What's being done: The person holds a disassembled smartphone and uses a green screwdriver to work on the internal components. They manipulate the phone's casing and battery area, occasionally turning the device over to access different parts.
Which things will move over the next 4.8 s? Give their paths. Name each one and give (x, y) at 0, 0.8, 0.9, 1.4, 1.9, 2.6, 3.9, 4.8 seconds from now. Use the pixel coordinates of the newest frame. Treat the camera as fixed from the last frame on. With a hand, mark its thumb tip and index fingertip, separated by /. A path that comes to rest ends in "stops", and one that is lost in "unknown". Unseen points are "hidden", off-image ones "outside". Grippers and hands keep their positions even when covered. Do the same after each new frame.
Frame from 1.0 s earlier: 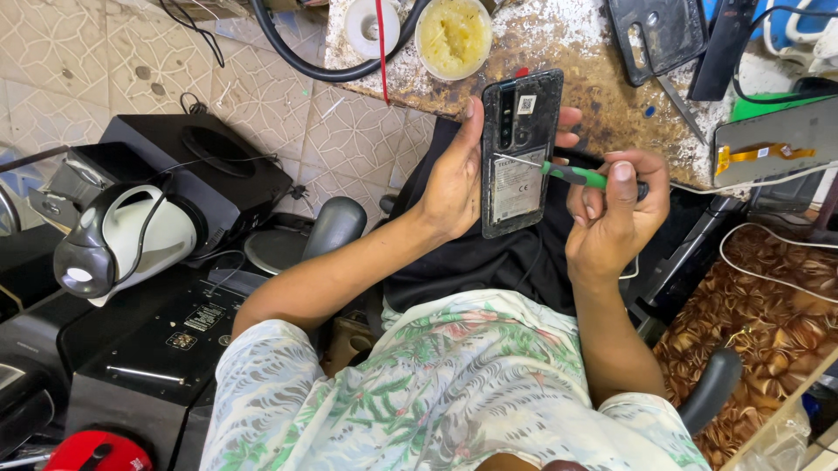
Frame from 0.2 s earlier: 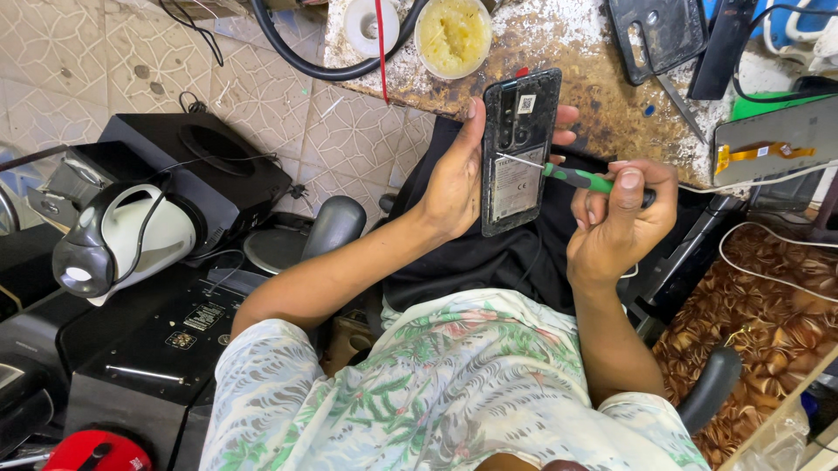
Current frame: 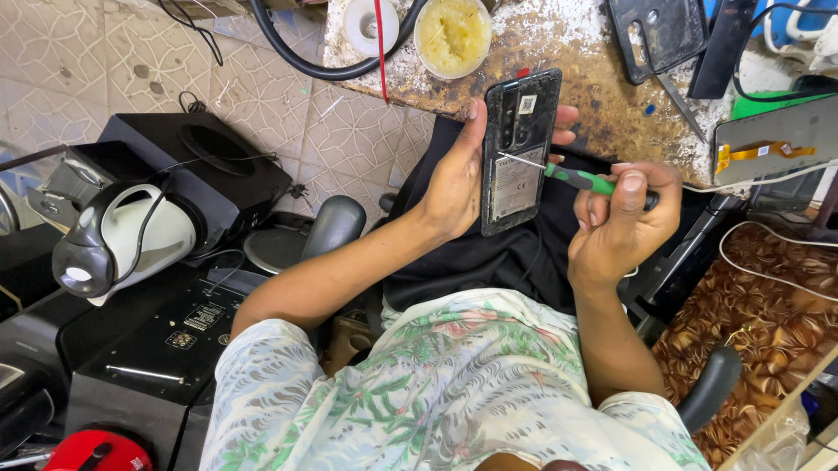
black smartphone with back cover removed: (519, 153) (509, 148) (510, 149) (512, 155) (516, 167) (521, 177) stops
green screwdriver: (580, 179) (555, 200) (559, 202) (571, 195) (576, 195) stops
left hand: (477, 103)/(562, 109) (478, 104)/(546, 103) (483, 106)/(547, 108) (487, 109)/(549, 115) (498, 121)/(553, 131) (501, 130)/(557, 143) stops
right hand: (636, 173)/(627, 183) (572, 230)/(583, 216) (575, 231)/(588, 214) (583, 215)/(602, 198) (596, 213)/(614, 211) (602, 213)/(618, 216) (597, 211)/(613, 204) (595, 208)/(616, 213)

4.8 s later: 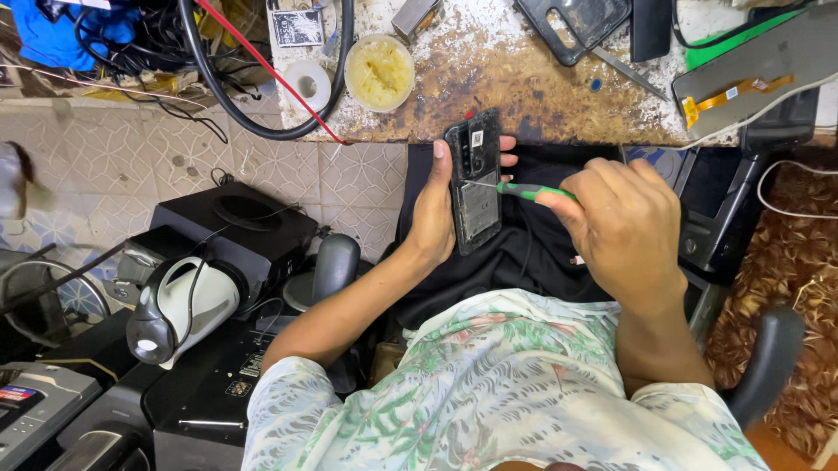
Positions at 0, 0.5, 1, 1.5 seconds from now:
green screwdriver: (528, 192) (520, 200) (517, 207) (518, 210)
left hand: (437, 144)/(504, 141) (434, 140)/(504, 136) (435, 137)/(527, 145) (437, 137)/(528, 147)
right hand: (540, 200)/(569, 198) (534, 216)/(547, 201) (531, 229)/(545, 215) (529, 229)/(542, 217)

